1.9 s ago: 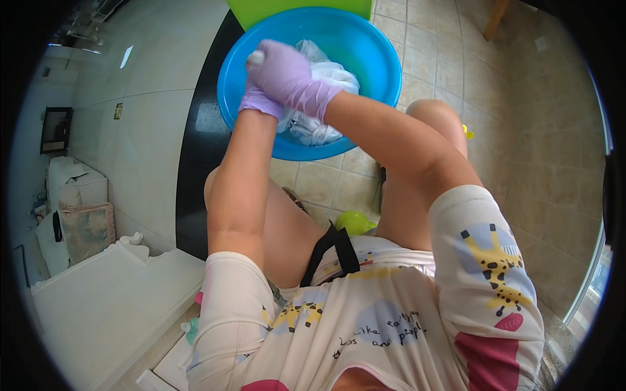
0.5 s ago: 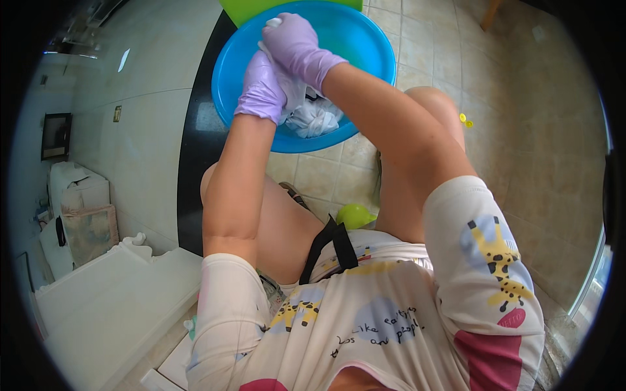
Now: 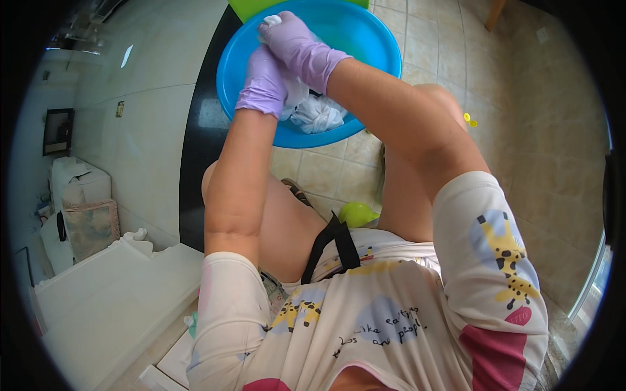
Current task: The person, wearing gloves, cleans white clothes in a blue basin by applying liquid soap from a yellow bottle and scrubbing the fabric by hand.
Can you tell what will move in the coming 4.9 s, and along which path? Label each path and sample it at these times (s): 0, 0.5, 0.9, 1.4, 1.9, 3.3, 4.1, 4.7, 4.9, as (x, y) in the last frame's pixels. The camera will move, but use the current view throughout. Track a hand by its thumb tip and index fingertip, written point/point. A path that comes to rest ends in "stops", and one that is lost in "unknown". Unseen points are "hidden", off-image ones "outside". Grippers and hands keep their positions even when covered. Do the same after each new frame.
white garment: (305, 96) (292, 69) (279, 59) (276, 67) (287, 81) (299, 67) (302, 85) (289, 90) (293, 92)
left hand: (271, 37)/(288, 34) (241, 21)/(259, 26) (209, 31)/(218, 23) (203, 40)/(218, 42) (248, 24)/(266, 32) (219, 55)/(225, 45) (231, 74)/(235, 70) stops
right hand: (264, 25)/(268, 27) (282, 10)/(274, 14) outside (273, 20)/(272, 1) (249, 33)/(256, 29) (329, 33)/(341, 29) (347, 42)/(346, 39) (332, 88)/(333, 82) (335, 117)/(335, 111)

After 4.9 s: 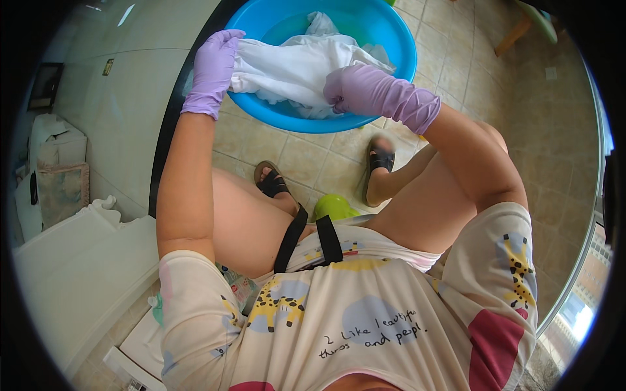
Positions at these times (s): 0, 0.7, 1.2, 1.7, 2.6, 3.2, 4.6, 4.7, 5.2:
white garment: (298, 73) (301, 73) (316, 70) stops
small printed plastic packet: hidden hidden hidden hidden (237, 205) (191, 73) (297, 10) stops
left hand: (236, 38)/(243, 36) (247, 21)/(259, 13) (244, 41)/(253, 35) unknown
right hand: (337, 107)/(338, 100) (288, 38)/(284, 35) (303, 21)/(304, 19) (335, 16)/(332, 18) (372, 61)/(367, 60) (269, 16)/outside (300, 12)/(309, 7) stops

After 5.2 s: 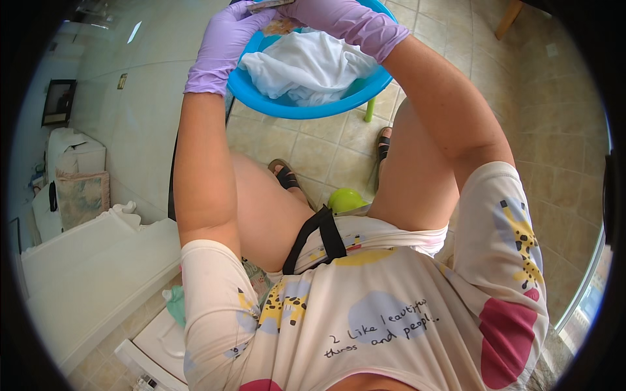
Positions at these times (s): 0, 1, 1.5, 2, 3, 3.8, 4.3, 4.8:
small printed plastic packet: (275, 15) (272, 20) (268, 24) (270, 23) (280, 33) (269, 31) (244, 13) (175, 110)
left hand: (270, 11)/(271, 9) (269, 12)/(269, 10) (265, 13)/(267, 11) (270, 9)/(273, 5) (279, 16)/(278, 9) (253, 25)/(253, 25) (213, 12)/(209, 15) (167, 122)/(173, 119)
right hand: (279, 15)/(286, 11) (283, 20)/(286, 17) (277, 23)/(283, 16) (275, 21)/(281, 12) (287, 27)/(292, 22) (288, 31)/(293, 26) (279, 22)/(280, 23) (299, 36)/(302, 28)

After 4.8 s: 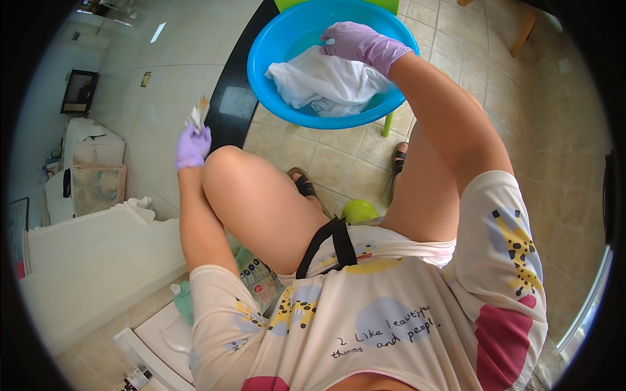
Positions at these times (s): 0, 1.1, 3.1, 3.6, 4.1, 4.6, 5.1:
white garment: (328, 81) (322, 57) (337, 81) (334, 78) (324, 89) (330, 83) (321, 91)
left hand: (190, 124)/(196, 122) (286, 41)/(292, 33) (308, 28)/(309, 17) (271, 28)/(288, 31) (262, 31)/(280, 31) (300, 18)/(310, 15) (279, 22)/(296, 25)
right hand: (321, 51)/(324, 43) outside/(307, 2) (309, 5)/(321, 13) (259, 50)/(275, 45) (253, 50)/(269, 44) (288, 7)/(303, 13) (269, 26)/(285, 24)

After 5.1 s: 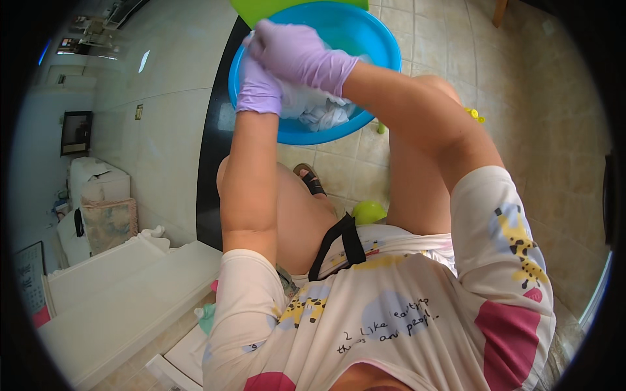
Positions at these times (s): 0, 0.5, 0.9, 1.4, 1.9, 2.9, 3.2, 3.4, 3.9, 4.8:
white garment: (311, 98) (309, 76) (305, 77) (321, 83) (315, 97) (305, 75) (329, 84) (322, 79) (311, 98) (320, 89)
left hand: (259, 38)/(276, 37) (276, 57)/(279, 60) (242, 45)/(256, 47) (316, 62)/(315, 43) (265, 37)/(291, 30) (238, 38)/(253, 36) (335, 50)/(335, 34) (256, 56)/(268, 45) (293, 56)/(293, 48) (309, 51)/(305, 41)
right hand: (249, 45)/(264, 39) (293, 15)/(304, 11) (315, 38)/(315, 29) (275, 22)/(290, 28) (243, 68)/(258, 68) (276, 15)/(278, 26) (288, 18)/(300, 19) (246, 81)/(256, 72) (243, 57)/(256, 51) (267, 30)/(277, 29)

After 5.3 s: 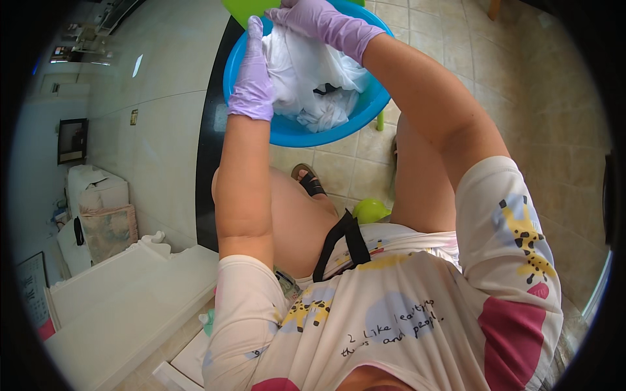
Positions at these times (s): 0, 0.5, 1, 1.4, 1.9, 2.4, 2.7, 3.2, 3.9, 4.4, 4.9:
white garment: (308, 78) (287, 84) (308, 98) (306, 102) (317, 90) (308, 97) (303, 103) (283, 64) (298, 78) (298, 102) (313, 91)
left hand: (262, 26)/(279, 25) (208, 55)/(224, 51) (293, 54)/(296, 42) (257, 61)/(257, 42) (279, 47)/(288, 32) (275, 37)/(293, 29) (261, 47)/(272, 41) (211, 46)/(230, 37) (273, 71)/(269, 63) (239, 52)/(253, 42) (277, 41)/(295, 38)
right hand: (264, 13)/(280, 12) (305, 61)/(310, 50) (259, 50)/(268, 44) (248, 37)/(260, 32) (276, 18)/(282, 15) (264, 31)/(272, 26) (240, 59)/(242, 49) (288, 1)/(291, 4) (299, 26)/(300, 20) (242, 69)/(258, 63) (264, 37)/(282, 40)

